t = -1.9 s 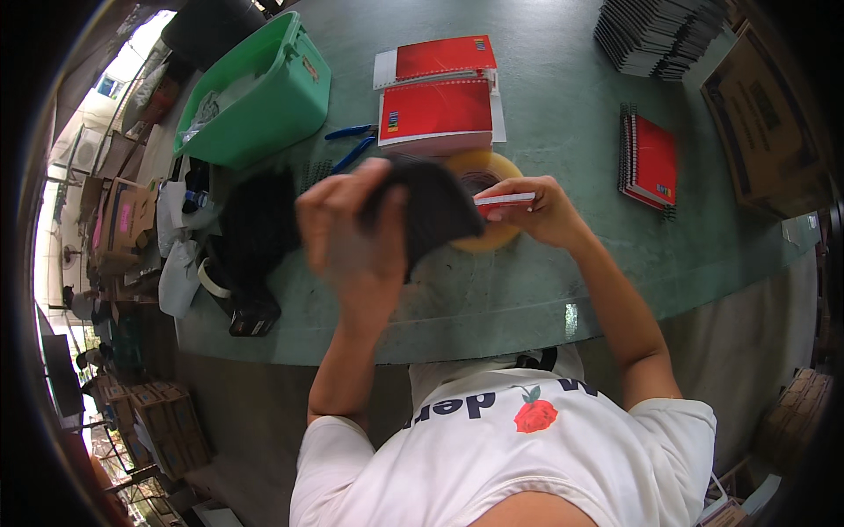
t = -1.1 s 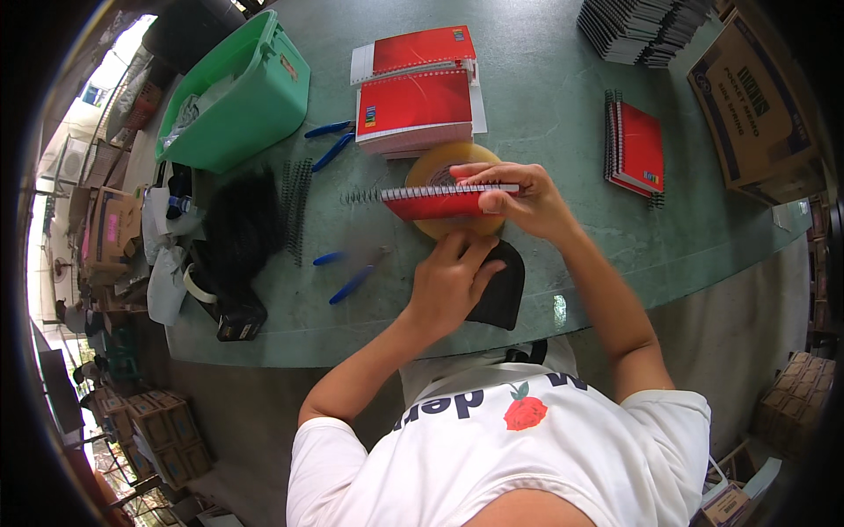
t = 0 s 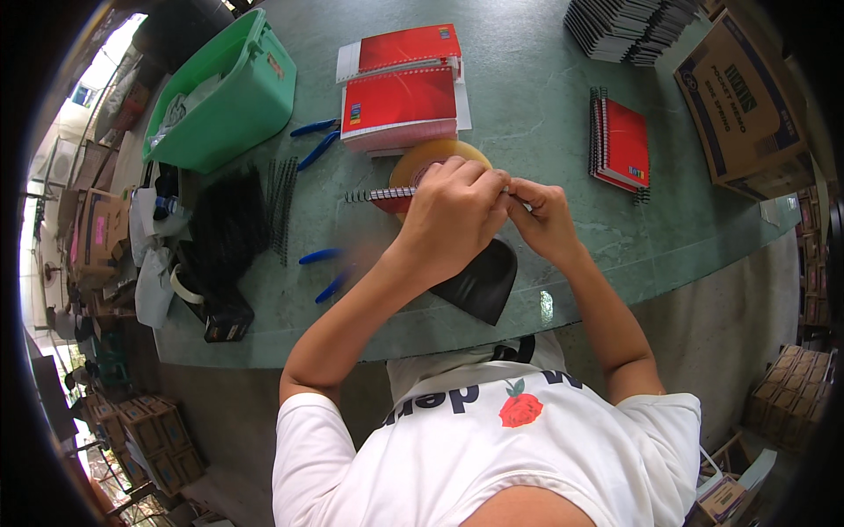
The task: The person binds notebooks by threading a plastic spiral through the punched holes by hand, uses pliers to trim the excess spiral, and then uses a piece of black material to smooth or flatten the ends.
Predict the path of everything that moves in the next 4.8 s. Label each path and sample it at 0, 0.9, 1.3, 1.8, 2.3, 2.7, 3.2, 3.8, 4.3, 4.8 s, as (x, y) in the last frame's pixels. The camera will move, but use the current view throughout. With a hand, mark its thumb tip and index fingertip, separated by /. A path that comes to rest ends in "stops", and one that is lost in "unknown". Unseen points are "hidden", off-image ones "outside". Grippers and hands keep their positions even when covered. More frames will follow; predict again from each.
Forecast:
red notebook: (404, 203) (563, 173) (628, 133) (617, 139) stops
red notebook: (400, 99) (400, 99) (400, 99) (400, 99) (406, 98) (403, 103) (430, 22) (445, 142) (452, 176) (461, 186)
black plastic spiral: (402, 194) (595, 174) (599, 128) (600, 131) stops
black plastic spiral: hidden hidden (281, 191) (266, 199) (255, 255) (263, 249) (345, 266) (382, 255) (381, 262) (381, 262)
left hand: (498, 202)/(504, 181) (503, 220)/(501, 182) (291, 233)/(277, 230) (261, 224)/(252, 221) (227, 247)/(230, 244) (240, 242)/(245, 237) (355, 185)/(365, 183) (384, 175)/(381, 172) (403, 198)/(399, 195) (419, 206)/(417, 192)
right hand: (496, 200)/(491, 185) (584, 144)/(579, 134) (642, 125)/(646, 115) (592, 87)/(598, 57) (376, 135)/(342, 125) (378, 131)/(350, 120) (433, 7)/outside unknown

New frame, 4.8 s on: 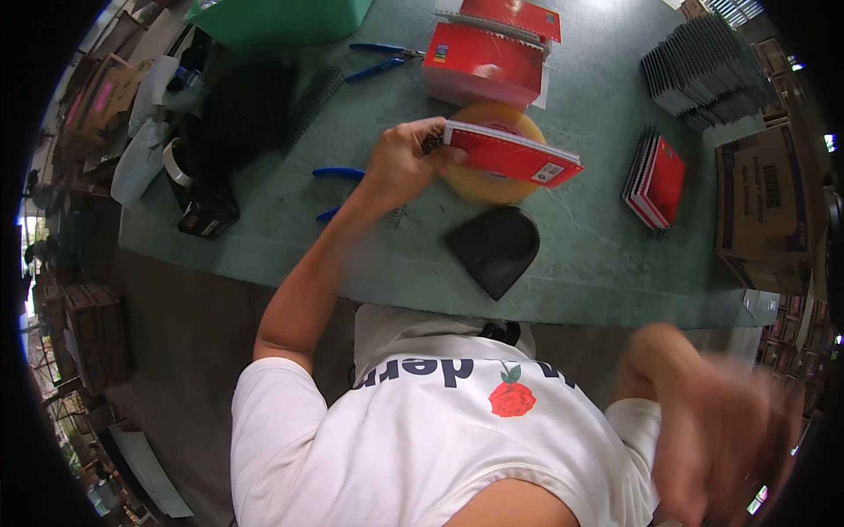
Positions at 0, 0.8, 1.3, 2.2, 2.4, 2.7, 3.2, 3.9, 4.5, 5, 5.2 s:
black curved pad: (494, 249) (494, 249) (494, 249) (494, 249) (510, 258) (452, 160) (470, 156) (516, 143) (496, 260) stops
red notebook: (512, 154) (496, 147) (491, 149) (500, 140) (485, 139) (497, 137) (500, 139) (532, 150) (490, 143) (516, 148) (500, 143)
black plastic spiral: (406, 198) (420, 158) (433, 126) (377, 119) (393, 121) (410, 97) (429, 87) (414, 89) (476, 129) (484, 134) (486, 131)
left hand: (468, 156)/(468, 143) (440, 145)/(435, 136) (443, 133)/(436, 128) (462, 181)/(451, 154) (502, 246)/(507, 211) (420, 163)/(439, 123) (451, 137)/(476, 109) (496, 114)/(513, 88) (518, 221)/(527, 204) (529, 154)/(526, 131) (540, 162)/(541, 139)
right hand: (641, 352)/(757, 329) (469, 143)/(467, 125) (468, 141)/(455, 124) (455, 133)/(457, 112) (486, 133)/(480, 114) (523, 141)/(511, 122) (520, 145)/(512, 125) (523, 165)/(513, 138) (521, 157)/(512, 132) (522, 164)/(514, 148) (522, 166)/(516, 153)

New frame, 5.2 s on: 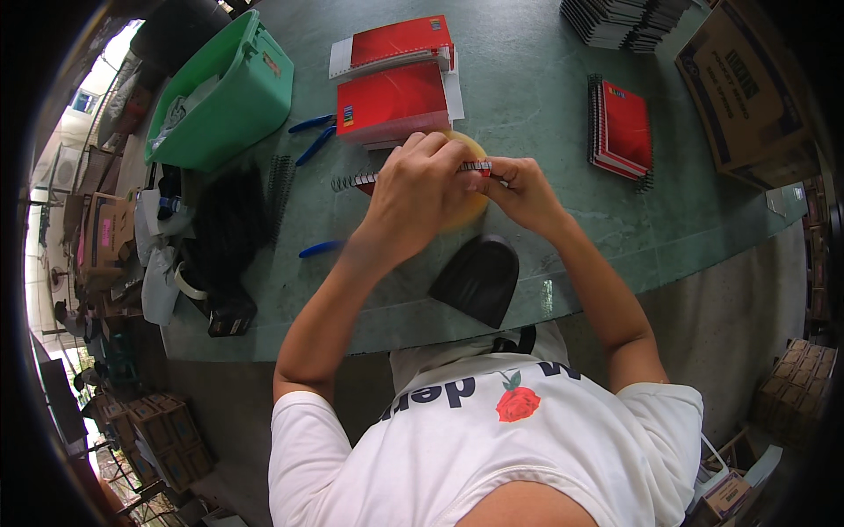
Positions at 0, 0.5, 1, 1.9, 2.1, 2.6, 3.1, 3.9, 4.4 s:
red notebook: (429, 178) (398, 182) (630, 121) stops
red notebook: (392, 96) (392, 96) (392, 96) (392, 96) (392, 95) (393, 97) (426, 39) (443, 184) (442, 186)
black plastic spiral: (411, 173) (393, 176) (603, 119) stops
black plastic spiral: hidden hidden (278, 192) (237, 207) (226, 213) (237, 251) (405, 247) (357, 240) (359, 225)
left hand: (475, 178)/(468, 154) (487, 179)/(492, 154) (293, 228)/(281, 221) (250, 227)/(248, 233) (215, 234)/(220, 232) (203, 234)/(221, 215) (396, 153)/(410, 148) (369, 207)/(367, 200) (376, 204)/(373, 196)
right hand: (472, 182)/(463, 171) (484, 180)/(474, 172) (618, 158)/(613, 132) (360, 127)/(341, 122) (363, 124)/(342, 121) (373, 109)/(348, 111) (452, 46)/(453, 1) (452, 189)/(443, 165) (459, 198)/(439, 172)

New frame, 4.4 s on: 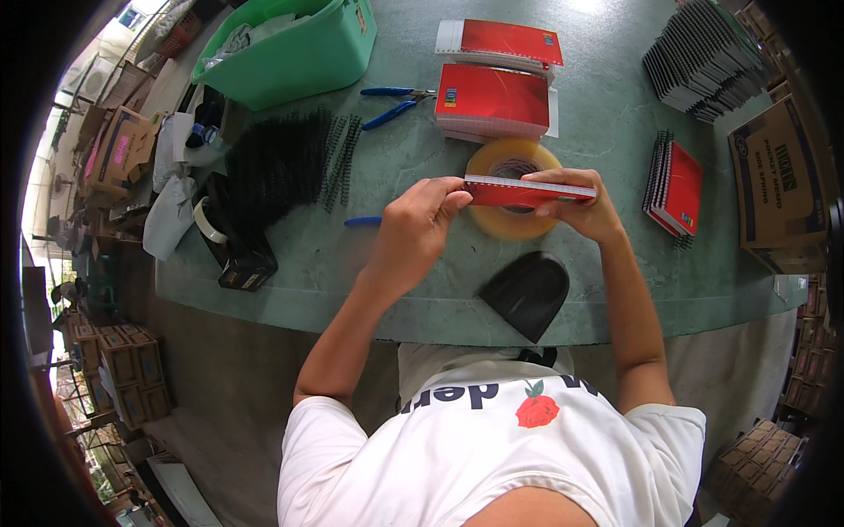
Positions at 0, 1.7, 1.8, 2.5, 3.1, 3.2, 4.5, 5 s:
black curved pad: (526, 294) (487, 239) (491, 250) (518, 218) (514, 281) stops
red notebook: (525, 194) (529, 193) (527, 195) (553, 196) (539, 200) (548, 200) (503, 196) (541, 206)
black plastic spiral: (439, 208) (446, 173) (441, 177) (430, 178) (492, 180) (531, 192) (492, 190) (500, 191)
left hand: (467, 193)/(459, 183) (475, 220)/(495, 203) (478, 218)/(496, 199) (517, 233)/(538, 215) (527, 230)/(537, 206) (521, 200)/(529, 177) (576, 220)/(585, 203) (568, 216)/(584, 191)
right hand: (537, 210)/(525, 180) (530, 207)/(519, 178) (529, 210)/(518, 181) (537, 214)/(517, 189) (546, 204)/(533, 181) (556, 201)/(548, 174) (554, 216)/(548, 208) (560, 217)/(551, 203)

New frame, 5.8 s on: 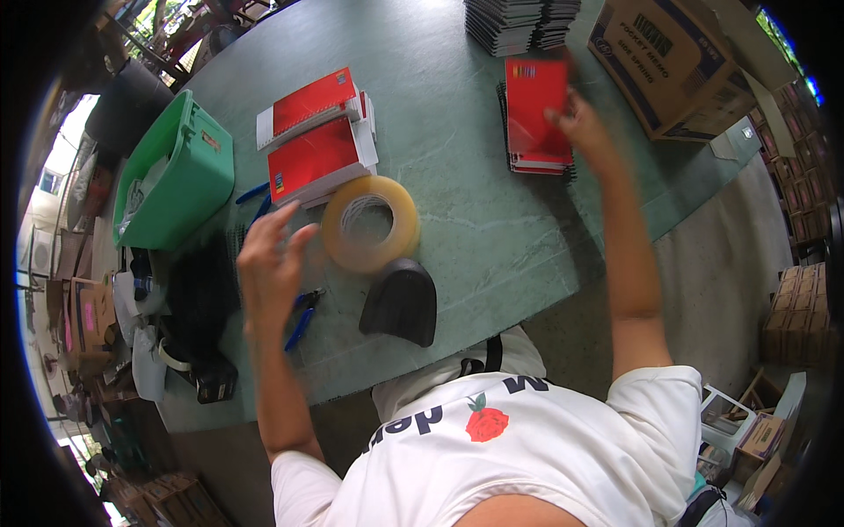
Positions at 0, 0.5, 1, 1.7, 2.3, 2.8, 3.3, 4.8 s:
red notebook: (537, 105) (528, 122) stops
red notebook: (314, 158) (314, 158) (314, 158) (312, 159) (342, 198) (360, 221) (355, 225) (370, 224)
black plastic spiral: (570, 112) (502, 126) stops
black plastic spiral: hidden (238, 259) (193, 321) (224, 304) (296, 277) (311, 298) (320, 306) (275, 262)
left hand: (312, 236)/(293, 216) (244, 289)/(240, 296) (179, 309)/(181, 303) (207, 281)/(219, 270) (311, 221)/(310, 214) (325, 245)/(320, 238) (325, 251)/(329, 245) (350, 266)/(328, 254)
right hand: (551, 106)/(549, 89) (552, 108)/(559, 80) (297, 198)/(275, 194) (297, 174)/(273, 180) (388, 179)/(378, 151) (370, 224)/(362, 204) (370, 228)/(363, 211) (378, 228)/(362, 212)

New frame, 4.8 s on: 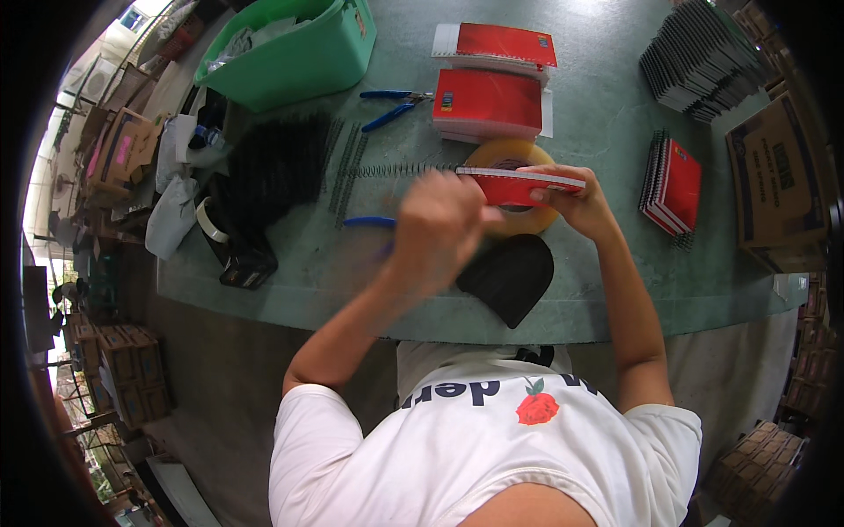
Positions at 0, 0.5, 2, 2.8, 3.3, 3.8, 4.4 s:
black curved pad: (509, 278) (485, 244) (506, 286) stops
black plastic spiral: (402, 170) (398, 173) (441, 181) (467, 177) (473, 185) (494, 180) (496, 181)
left hand: (491, 215)/(477, 193) (465, 214)/(483, 191) (510, 188)/(522, 172) (528, 192)/(524, 170) (513, 196)/(512, 165) (520, 197)/(516, 171) (533, 193)/(532, 171)
right hand: (529, 195)/(519, 172) (527, 200)/(517, 174) (533, 201)/(526, 179) (529, 197)/(531, 179) (534, 202)/(536, 178) (546, 197)/(548, 179) (548, 201)/(546, 182)

